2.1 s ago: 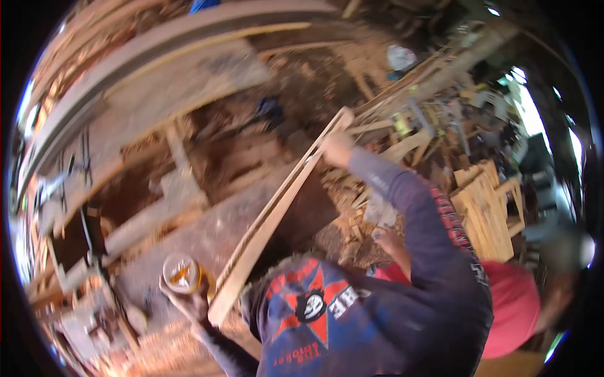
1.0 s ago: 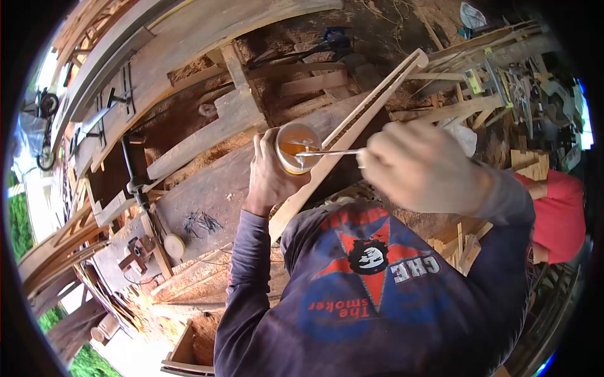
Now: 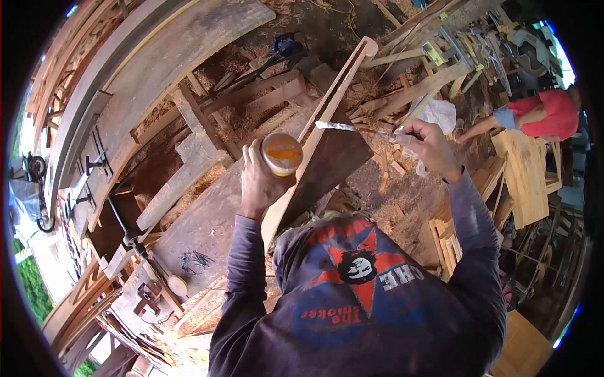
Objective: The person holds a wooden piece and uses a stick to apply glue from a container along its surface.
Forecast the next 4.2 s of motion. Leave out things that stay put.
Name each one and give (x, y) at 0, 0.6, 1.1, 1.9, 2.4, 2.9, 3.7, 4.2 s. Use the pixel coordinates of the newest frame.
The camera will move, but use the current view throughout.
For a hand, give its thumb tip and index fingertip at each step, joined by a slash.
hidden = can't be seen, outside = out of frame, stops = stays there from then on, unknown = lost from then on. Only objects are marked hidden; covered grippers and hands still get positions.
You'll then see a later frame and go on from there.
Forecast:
yellow and white glue tub: (281, 155) (224, 217) (219, 222) (207, 236) (214, 227) (216, 223) (288, 174) (318, 167)
thin glue applicator stick: (363, 131) (344, 100) (324, 113) hidden hidden hidden (310, 174) (343, 167)
left hand: (292, 173)/(261, 137) (243, 223)/(206, 212) (240, 228)/(201, 218) (226, 242)/(194, 233) (235, 233)/(201, 223) (237, 231)/(203, 218) (295, 193)/(268, 157) (319, 189)/(302, 144)
right hand: (399, 138)/(400, 138) (363, 93)/(367, 91) (339, 106)/(341, 98) (341, 97)/(340, 92) (354, 88)/(352, 85) (340, 116)/(342, 112) (339, 182)/(347, 178) (346, 168)/(358, 164)

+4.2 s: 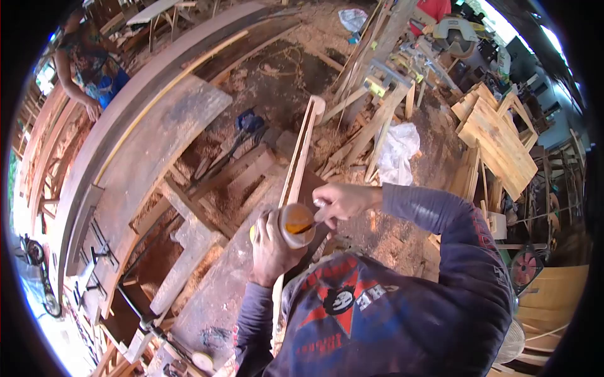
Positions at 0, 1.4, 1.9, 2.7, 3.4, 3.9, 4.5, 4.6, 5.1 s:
yellow and white glue tub: (295, 225) (253, 226) (226, 287) (212, 309) (219, 329) (220, 328) (224, 330) (226, 329) (211, 315)
thin glue applicator stick: (315, 219) (300, 172) (289, 162) (289, 183) (294, 170) (285, 198) (289, 189) (284, 197) (296, 159)
left hand: (302, 242)/(277, 210) (265, 236)/(233, 223) (243, 285)/(210, 293) (227, 304)/(199, 316) (233, 322)/(208, 336) (233, 320)/(209, 335) (237, 322)/(212, 337) (240, 322)/(214, 337) (228, 310)/(198, 321)
right hand: (318, 219)/(326, 213) (320, 150)/(322, 151) (297, 141)/(298, 139) (293, 164)/(297, 162) (297, 154)/(299, 153) (287, 179)/(289, 177) (292, 172)/(291, 169) (288, 187)/(286, 185) (302, 147)/(298, 147)

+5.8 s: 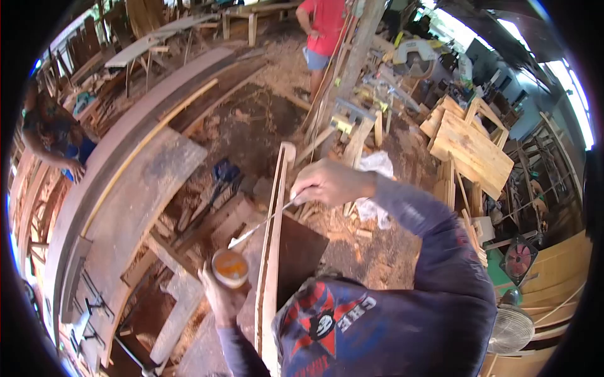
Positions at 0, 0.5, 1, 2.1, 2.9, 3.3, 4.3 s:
yellow and white glue tub: (229, 268) (251, 254) (250, 249) (208, 331) (215, 353) (223, 353) (222, 353)
thin glue applicator stick: (264, 221) (288, 236) (257, 246) (266, 253) (267, 250) (266, 256) (257, 314)
long slotted wooden piece: (269, 254) (269, 254) (269, 254) (269, 254) (269, 254) (269, 254) (253, 329)
left hand: (244, 278)/(209, 257) (264, 267)/(232, 242) (261, 262)/(231, 236) (224, 327)/(197, 334) (226, 344)/(208, 360) (237, 349)/(216, 365) outside
right hand: (299, 203)/(297, 198) (328, 218)/(329, 212) (265, 241)/(269, 235) (274, 230)/(275, 228) (270, 229)/(270, 227) (271, 242)/(271, 239) (256, 297)/(256, 294)

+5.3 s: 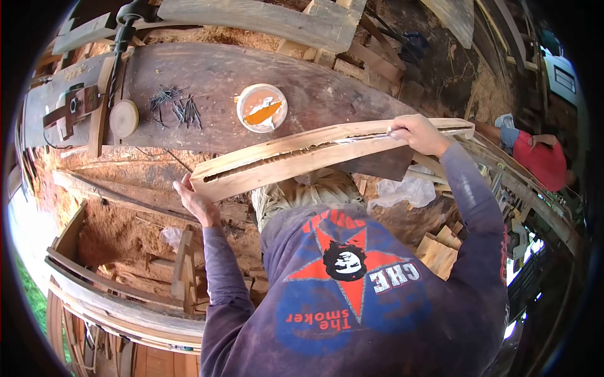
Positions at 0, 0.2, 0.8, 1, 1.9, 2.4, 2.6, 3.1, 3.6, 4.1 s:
thin glue applicator stick: (364, 138) (362, 139) (381, 140) (396, 138) (394, 136) (431, 136) (413, 138) (315, 155) (253, 114) (278, 108)
long slotted wooden piece: (326, 148) (325, 148) (329, 147) (331, 144) (335, 137) (340, 136) (334, 138) (322, 146) (317, 147) (326, 144)
right hand: (395, 135)/(394, 130) (391, 137)/(393, 137) (411, 140)/(411, 140) (426, 138)/(428, 140) (419, 139)/(417, 138) (455, 142)/(454, 144) (438, 142)/(438, 142) (360, 155)/(367, 154) (274, 109)/(273, 107) (293, 101)/(302, 86)

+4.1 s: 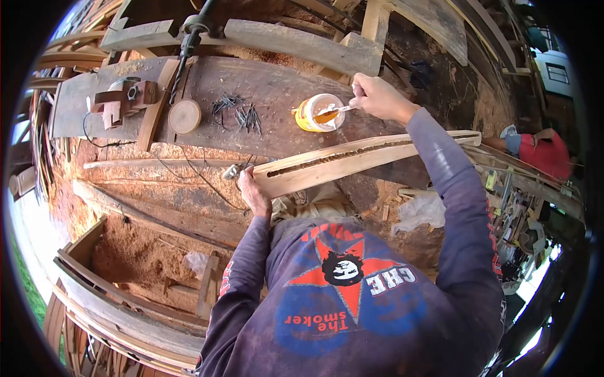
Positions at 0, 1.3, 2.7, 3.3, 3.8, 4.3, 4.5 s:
thin glue applicator stick: (342, 109) (387, 148) (319, 162) (341, 157) (404, 144) (373, 153) (355, 153)
right hand: (353, 103)/(359, 94) (414, 147)/(416, 145) (350, 157)/(350, 152) (370, 152)/(369, 150) (427, 143)/(428, 142) (398, 151)/(400, 150) (390, 145)/(392, 143)

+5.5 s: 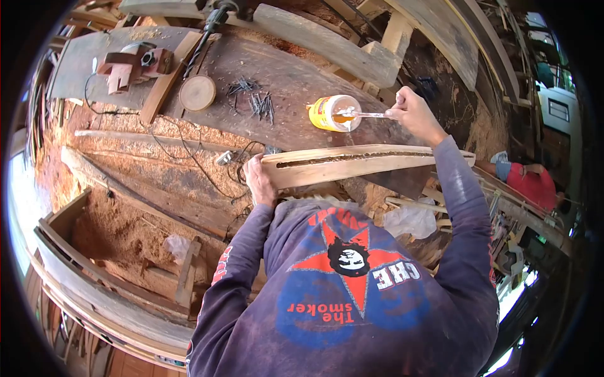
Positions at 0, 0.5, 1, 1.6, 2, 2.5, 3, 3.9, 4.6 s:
thin glue applicator stick: (366, 115) (376, 158) (334, 159) (310, 163) (320, 160) (317, 162) (363, 159) (411, 162) (458, 154)
long slotted wooden piece: (363, 160) (366, 162) (355, 161) (359, 160) (362, 160) (371, 161) (369, 161) (380, 160) (377, 154)
left hand: (256, 161)/(264, 156) (254, 162)/(262, 156) (251, 162)/(261, 157) (253, 161)/(262, 157) (252, 161)/(263, 157) (254, 161)/(262, 156) (255, 161)/(263, 156) (261, 167)/(260, 155) (237, 164)/(239, 156)
right hand: (389, 113)/(399, 105) (413, 164)/(411, 162) (366, 158)/(367, 155) (335, 164)/(336, 161) (347, 157)/(348, 155) (337, 160)/(339, 158) (391, 158)/(392, 156) (432, 168)/(431, 166) (474, 171)/(475, 168)

